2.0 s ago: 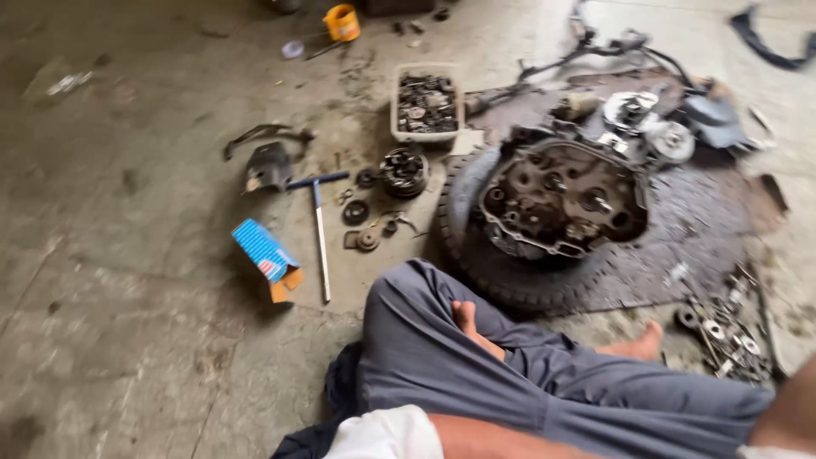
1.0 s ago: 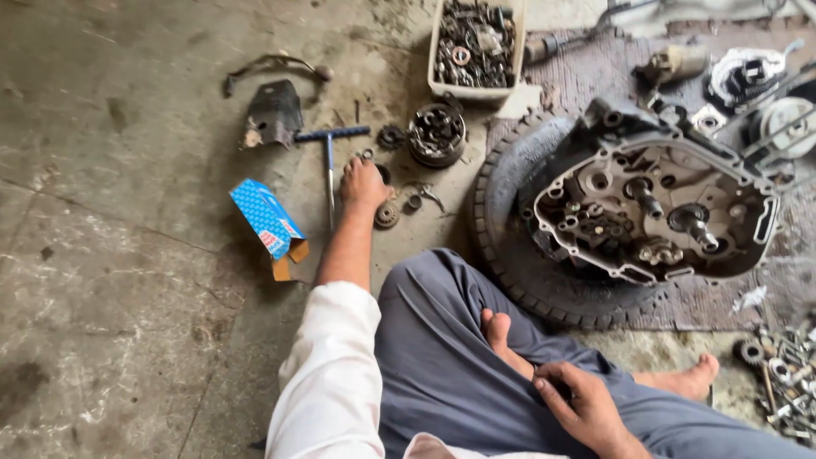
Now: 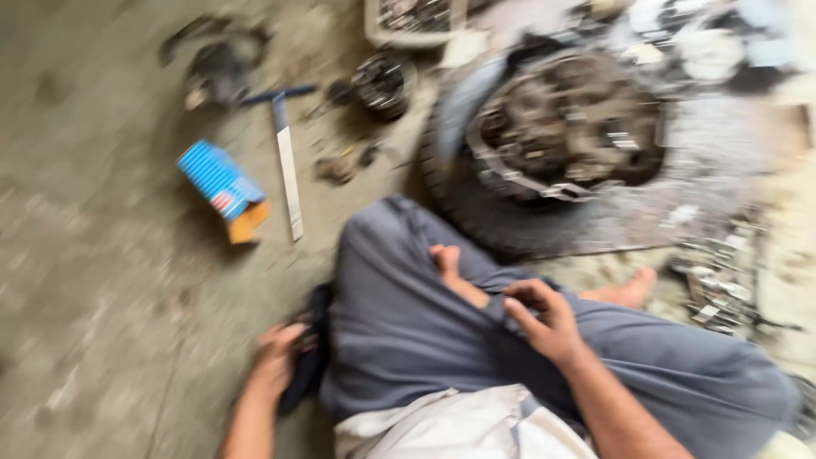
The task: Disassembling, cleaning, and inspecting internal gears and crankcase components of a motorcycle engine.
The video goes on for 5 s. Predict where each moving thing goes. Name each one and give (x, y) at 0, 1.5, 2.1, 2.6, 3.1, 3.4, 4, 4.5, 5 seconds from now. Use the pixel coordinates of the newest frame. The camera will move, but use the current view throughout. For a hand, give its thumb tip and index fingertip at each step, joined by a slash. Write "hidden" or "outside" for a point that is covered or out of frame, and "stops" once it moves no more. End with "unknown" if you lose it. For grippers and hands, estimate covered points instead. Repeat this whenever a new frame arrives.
steel spur gear: (305, 342) (565, 307) (587, 277) (600, 294) (590, 280) (584, 271) (623, 279) (596, 272) (593, 288)
dark blue cleaning rag: (310, 351) (631, 346) (676, 359) (708, 334) (729, 351) (674, 311) (714, 344) (723, 334) (726, 331)
left hand: (297, 327)/(306, 316) (518, 279)/(555, 270) (562, 282)/(558, 261) (564, 265)/(587, 265) (562, 254)/(570, 268) (545, 227)/(582, 253) (600, 273)/(601, 264) (573, 262)/(576, 262) (574, 253)/(588, 265)
right hand: (510, 303)/(509, 293) (616, 359)/(593, 301) (554, 355)/(536, 331) (583, 335)/(589, 297) (583, 333)/(586, 306) (614, 312)/(659, 294) (603, 307)/(613, 285) (576, 318)/(583, 298) (591, 321)/(602, 282)

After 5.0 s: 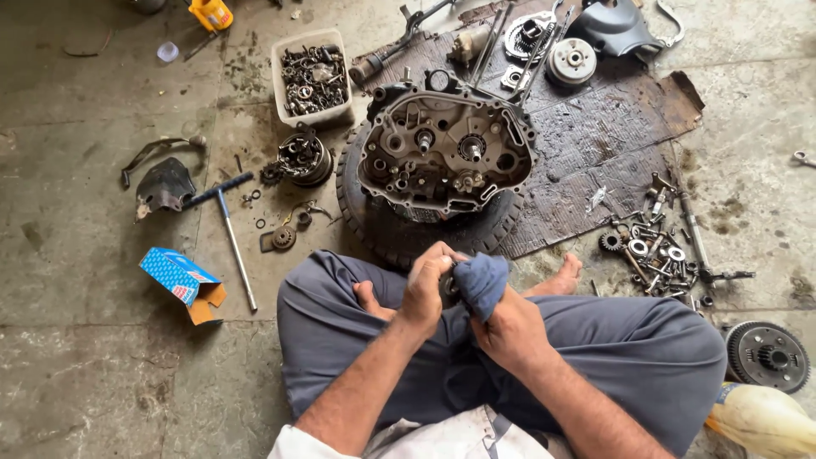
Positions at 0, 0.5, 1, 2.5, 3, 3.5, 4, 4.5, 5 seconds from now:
steel spur gear: (449, 284) (463, 268) (461, 269) (461, 285) (454, 278) (450, 274) (440, 259) (460, 254) (437, 259)
dark blue cleaning rag: (481, 288) (478, 302) (482, 300) (488, 283) (484, 291) (477, 300) (475, 302) (489, 305) (510, 282)
left hand: (445, 259)/(463, 265) (446, 264)/(467, 258) (450, 271)/(467, 260) (446, 267)/(466, 260) (428, 264)/(460, 250) (427, 253)/(453, 247) (417, 238)/(442, 232) (426, 239)/(449, 227) (385, 236)/(443, 222)
right hand: (476, 314)/(466, 277) (469, 336)/(468, 319) (470, 333)/(474, 322) (475, 319)/(477, 301) (471, 325)/(474, 308) (464, 332)/(466, 310) (467, 337)/(461, 314) (497, 306)/(484, 275) (499, 306)/(496, 286)

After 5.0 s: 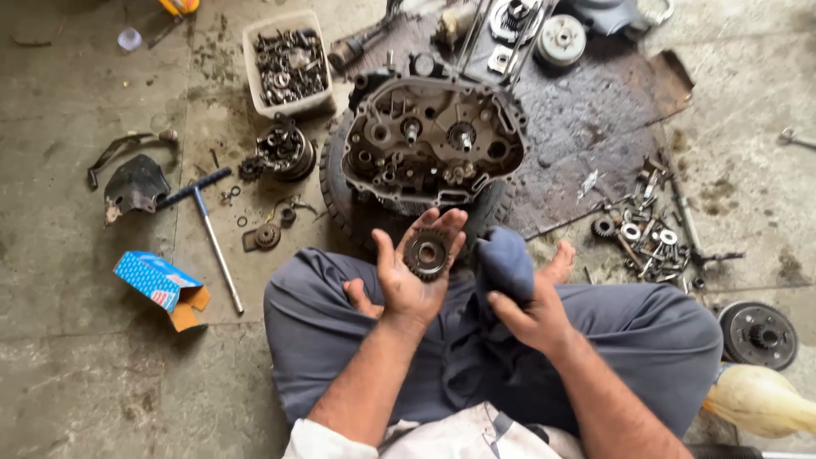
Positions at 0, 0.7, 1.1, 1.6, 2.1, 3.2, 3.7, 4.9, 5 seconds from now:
steel spur gear: (427, 254) (451, 267) (440, 275) (461, 264) (460, 272) (455, 275) (452, 274) (469, 282) (470, 296)
dark blue cleaning rag: (502, 274) (479, 289) (482, 290) (483, 282) (477, 341) (478, 284) (480, 282) (483, 301) (485, 318)
left hand: (372, 231)/(433, 215) (428, 230)/(480, 246) (401, 224)/(456, 251) (413, 236)/(488, 245) (424, 260)/(484, 246) (418, 260)/(474, 246) (412, 251)/(471, 248) (464, 297)/(492, 259) (470, 311)/(489, 263)
right hand: (492, 299)/(488, 279) (474, 330)/(473, 311) (477, 334)/(477, 318) (470, 294)/(473, 278) (472, 284)/(474, 265) (471, 273)/(483, 264) (475, 285)/(464, 264) (478, 284)/(495, 278) (479, 286)/(493, 281)

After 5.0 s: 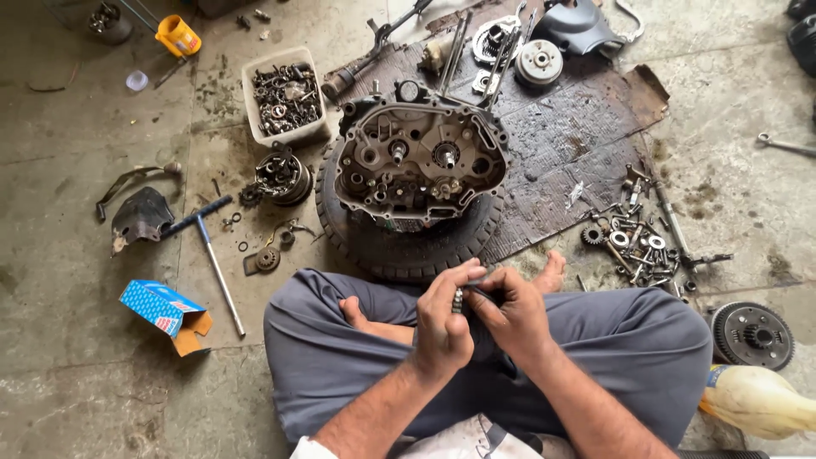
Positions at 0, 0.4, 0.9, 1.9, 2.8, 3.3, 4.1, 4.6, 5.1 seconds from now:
steel spur gear: (458, 301) (463, 328) (470, 364) (442, 288) (445, 276) (435, 276) (436, 296) (441, 284) (448, 334)
dark blue cleaning rag: (479, 325) (499, 371) (500, 380) (491, 307) (469, 337) (462, 317) (463, 352) (466, 340) (484, 373)
left hand: (455, 314)/(477, 270) (491, 410)/(503, 313) (485, 426)/(510, 344) (387, 256)/(460, 253) (430, 281)/(466, 262) (391, 248)/(455, 255) (425, 317)/(468, 274) (407, 281)/(464, 265) (468, 369)/(482, 310)
right hand: (472, 294)/(485, 289) (467, 313)/(458, 307) (466, 325)/(450, 308) (494, 272)/(508, 270) (464, 310)/(450, 296) (470, 301)/(452, 284) (473, 322)/(456, 291) (462, 333)/(438, 296) (496, 332)/(458, 324)

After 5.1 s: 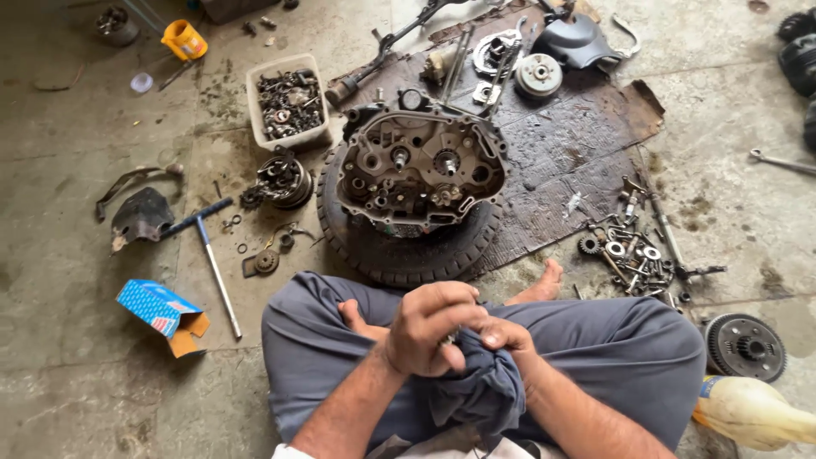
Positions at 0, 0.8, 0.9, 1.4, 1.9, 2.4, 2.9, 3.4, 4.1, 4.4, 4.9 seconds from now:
steel spur gear: (449, 339) (213, 292) (205, 287) (256, 288) (319, 289) (398, 290) (439, 299) (446, 302) (428, 291) (379, 270) (373, 270)
dark blue cleaning rag: (479, 382) (494, 318) (494, 318) (494, 318) (493, 316) (524, 325) (494, 327) (502, 336) (514, 323) (543, 290) (487, 193)
small metal ring washer: (242, 249) (242, 249) (242, 249) (287, 256) (346, 267) (427, 281) hidden hidden (452, 276) (376, 240) (370, 236)
left hand: (469, 373)/(482, 316) (219, 280)/(218, 277) (211, 279)/(208, 274) (242, 247)/(232, 249) (246, 246)/(233, 249) (413, 282)/(418, 286) (459, 296)/(457, 297) (464, 298)/(457, 290) (445, 278)/(444, 279) (376, 246)/(381, 244) (363, 243)/(367, 243)
right hand: (494, 339)/(456, 332) (467, 362)/(456, 347) (447, 370)/(444, 358) (447, 341)/(458, 345) (442, 353)/(445, 342) (537, 311)/(532, 294) (475, 301)/(483, 288) (478, 294)/(478, 289) (499, 281)/(495, 280) (550, 246)/(537, 240) (453, 230)/(461, 223)

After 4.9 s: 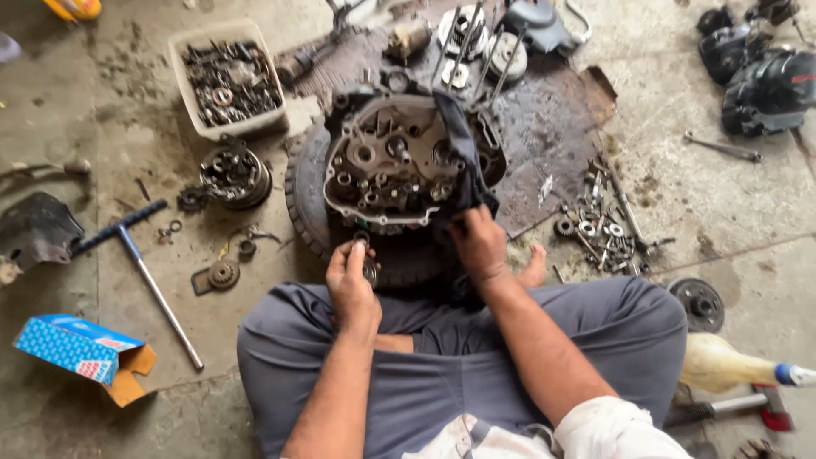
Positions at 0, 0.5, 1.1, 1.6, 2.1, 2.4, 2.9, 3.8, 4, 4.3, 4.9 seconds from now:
dark blue cleaning rag: (464, 185) (484, 203) (519, 213) (490, 191) (549, 176) (512, 178) (506, 122) (525, 178) (520, 114) (434, 59) (530, 153)
right hand: (449, 225)/(458, 218) (492, 207)/(503, 200) (567, 188)/(558, 180) (489, 200)/(497, 175) (558, 162)/(549, 160) (511, 170)/(513, 157) (509, 128)/(506, 121) (541, 158)/(529, 152) (502, 114)/(502, 106) (431, 99)/(430, 72) (559, 135)/(550, 137)

